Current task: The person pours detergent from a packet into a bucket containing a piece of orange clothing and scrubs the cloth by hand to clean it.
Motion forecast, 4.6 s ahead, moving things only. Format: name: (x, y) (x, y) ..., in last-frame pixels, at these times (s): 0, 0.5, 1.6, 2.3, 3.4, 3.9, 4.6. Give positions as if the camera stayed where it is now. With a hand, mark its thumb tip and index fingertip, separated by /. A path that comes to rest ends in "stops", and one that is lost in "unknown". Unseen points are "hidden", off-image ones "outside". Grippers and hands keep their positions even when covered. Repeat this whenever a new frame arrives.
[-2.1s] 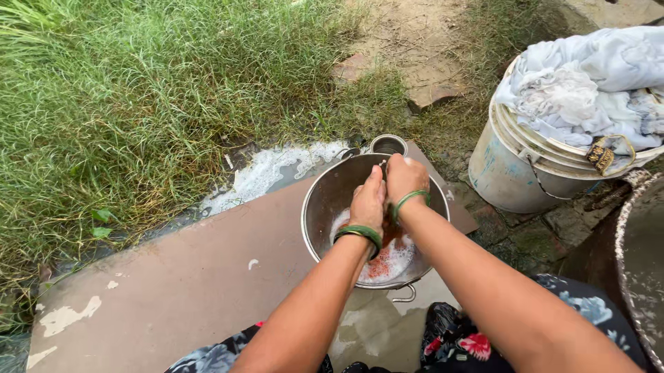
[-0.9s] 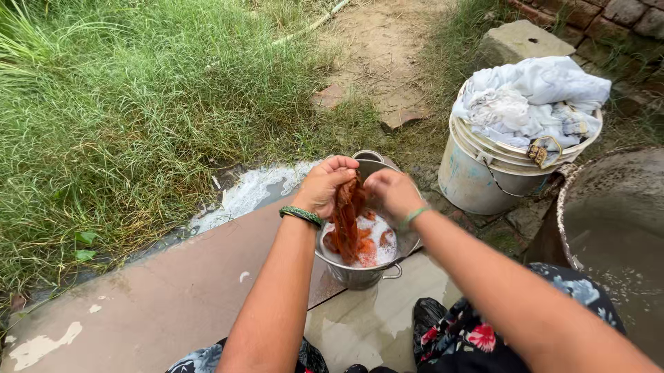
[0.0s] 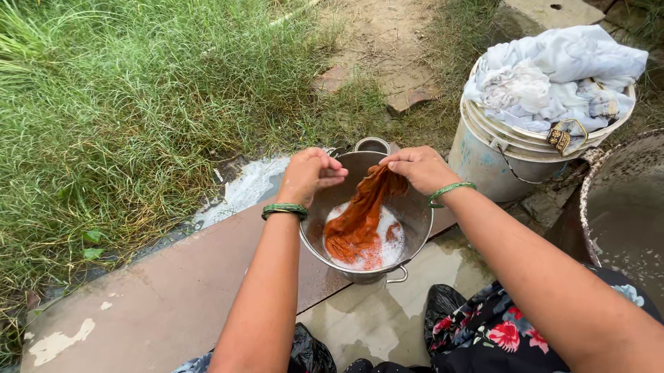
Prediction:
orange cloth: (362, 213) (371, 206) (363, 240) (368, 200) (368, 229) (357, 219) (379, 209)
left hand: (330, 165)/(332, 166) (348, 149)/(348, 153) (350, 152)/(364, 159) (355, 158)/(366, 163) (360, 156)/(377, 157) (340, 152)/(358, 158) (342, 144)/(359, 149)
right hand: (392, 164)/(384, 164) (383, 171)/(386, 175) (350, 158)/(353, 174) (398, 120)/(384, 135) (371, 133)/(375, 151) (370, 150)/(370, 161) (343, 169)/(346, 178)

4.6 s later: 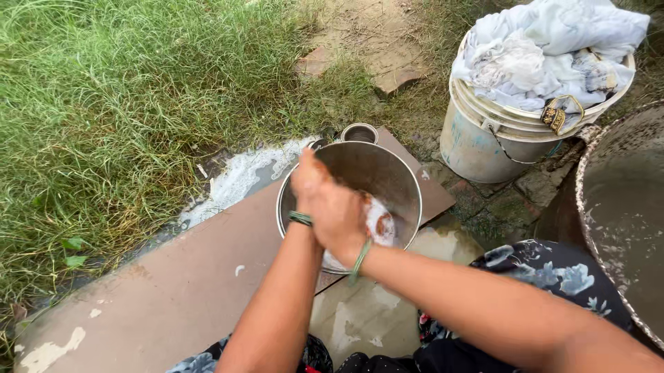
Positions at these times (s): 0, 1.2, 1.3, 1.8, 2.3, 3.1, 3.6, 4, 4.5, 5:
orange cloth: (365, 207) (362, 228) (364, 211) (357, 240) (356, 205) (327, 195) (366, 205) (375, 191) (346, 221) (336, 248)
left hand: (321, 141)/(339, 145) (340, 143)/(357, 149) (333, 143)/(349, 157) (340, 151)/(354, 168) (346, 162)/(357, 166) (328, 155)/(340, 157) (342, 154)/(355, 153) (362, 187)/(365, 184) (328, 150)/(326, 158) (317, 134)/(341, 141)
right hand: (324, 169)/(329, 176) (349, 125)/(350, 145) (327, 158)/(329, 174) (347, 128)/(352, 148) (377, 109)/(380, 120) (327, 176)/(339, 184) (354, 128)/(356, 146) (403, 90)/(403, 99) (345, 212)/(344, 207) (326, 135)/(332, 151)

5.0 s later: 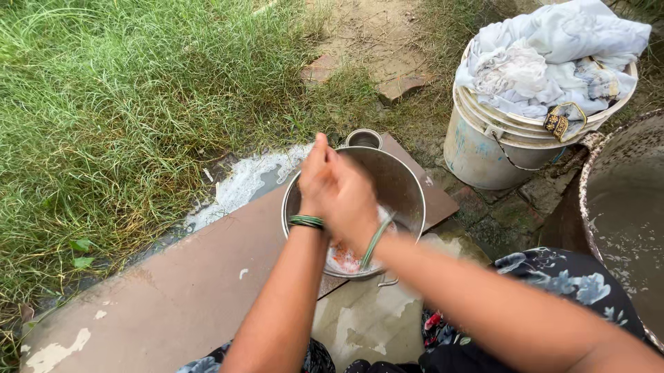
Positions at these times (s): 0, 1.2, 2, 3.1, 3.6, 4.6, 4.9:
orange cloth: (343, 252) (362, 199) (371, 212) (348, 208) (326, 189) (373, 184) (345, 208)
left hand: (325, 138)/(349, 145) (337, 184)/(338, 186) (341, 156)/(353, 156) (340, 164)/(340, 162) (324, 150)/(342, 156) (366, 200)/(364, 193) (321, 155)/(332, 158)
right hand: (334, 139)/(339, 154) (381, 155)/(377, 124) (344, 124)/(357, 142) (345, 177)/(338, 154) (318, 173)/(331, 185) (402, 86)/(400, 95) (343, 156)/(342, 166)

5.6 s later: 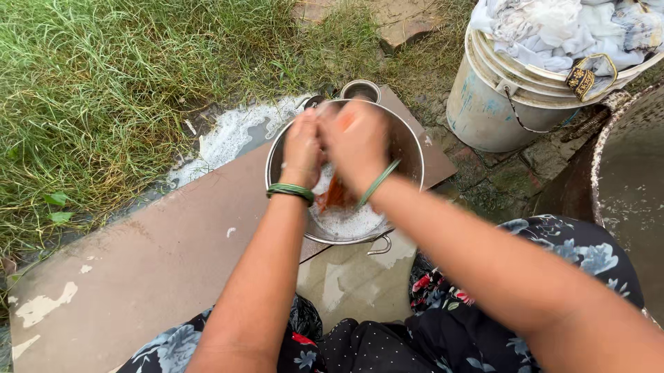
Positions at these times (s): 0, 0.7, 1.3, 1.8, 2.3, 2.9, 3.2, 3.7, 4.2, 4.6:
orange cloth: (334, 189) (370, 173) (348, 202) (364, 174) (336, 158) (337, 158) (332, 160) (349, 144) (363, 169) (370, 173)
left hand: (317, 114)/(329, 120) (340, 109)/(358, 121) (315, 110)/(342, 114) (355, 116)/(365, 119) (304, 106)/(318, 104) (295, 112)/(300, 103) (300, 105)/(305, 100) (328, 113)/(337, 126) (335, 118)/(347, 136) (362, 130)/(367, 141)
right hand: (328, 110)/(346, 126) (345, 84)/(356, 104) (342, 105)/(351, 129) (363, 79)/(377, 97) (371, 129)/(367, 134) (377, 97)/(371, 102) (348, 159)/(343, 153) (332, 142)/(333, 146) (354, 102)/(360, 128) (365, 91)/(370, 108)

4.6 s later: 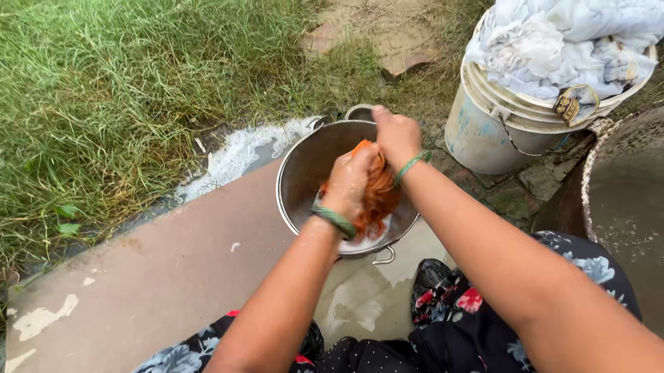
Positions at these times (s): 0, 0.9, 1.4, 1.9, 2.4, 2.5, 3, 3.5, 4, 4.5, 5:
orange cloth: (376, 189) (371, 215) (370, 194) (366, 184) (351, 193) (353, 190) (365, 179) (353, 229) (377, 202) (370, 165) (372, 206)
left hand: (368, 147)/(373, 158) (361, 120)/(365, 119) (376, 145)/(375, 150) (354, 131)/(355, 125) (354, 129)/(355, 123) (346, 128)/(345, 111) (335, 117)/(344, 128) (346, 114)/(356, 141) (390, 137)/(384, 153) (352, 146)/(350, 144) (354, 111)/(372, 125)
right hand: (371, 111)/(376, 128) (358, 113)/(364, 134) (376, 89)/(379, 109) (389, 146)/(389, 139) (371, 158)/(358, 153) (370, 150)/(364, 148) (391, 108)/(388, 120) (350, 126)/(362, 141) (396, 88)/(395, 115) (397, 104)/(398, 99) (366, 97)/(375, 119)

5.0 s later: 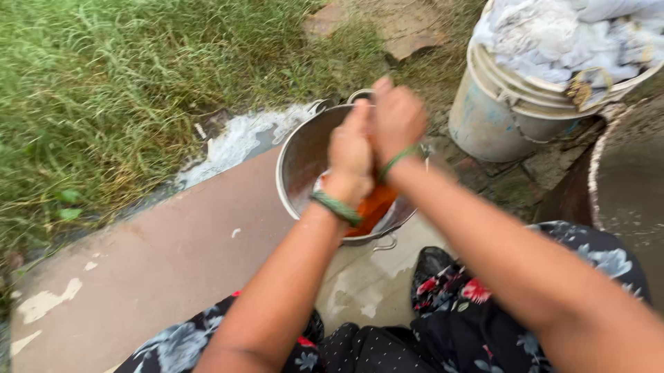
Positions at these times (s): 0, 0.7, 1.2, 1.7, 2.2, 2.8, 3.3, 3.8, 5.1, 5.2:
orange cloth: (373, 199) (373, 182) (369, 146) (383, 195) (388, 196) (367, 172) (378, 180) (343, 168) (378, 177) (359, 165)
left hand: (356, 101)/(375, 115) (375, 122)/(373, 128) (325, 113)/(325, 120) (327, 92)/(338, 123) (370, 109)/(381, 134) (359, 138)/(353, 145) (361, 123)/(377, 130) (357, 112)/(370, 110) (370, 118)/(388, 127) (355, 110)/(370, 130)
right hand: (369, 86)/(378, 110) (387, 82)/(383, 109) (425, 65)/(428, 67) (333, 136)/(344, 157) (368, 100)/(374, 108) (425, 51)/(415, 70) (371, 98)/(374, 119) (337, 139)/(340, 150) (376, 97)/(376, 122) (347, 134)/(354, 151)

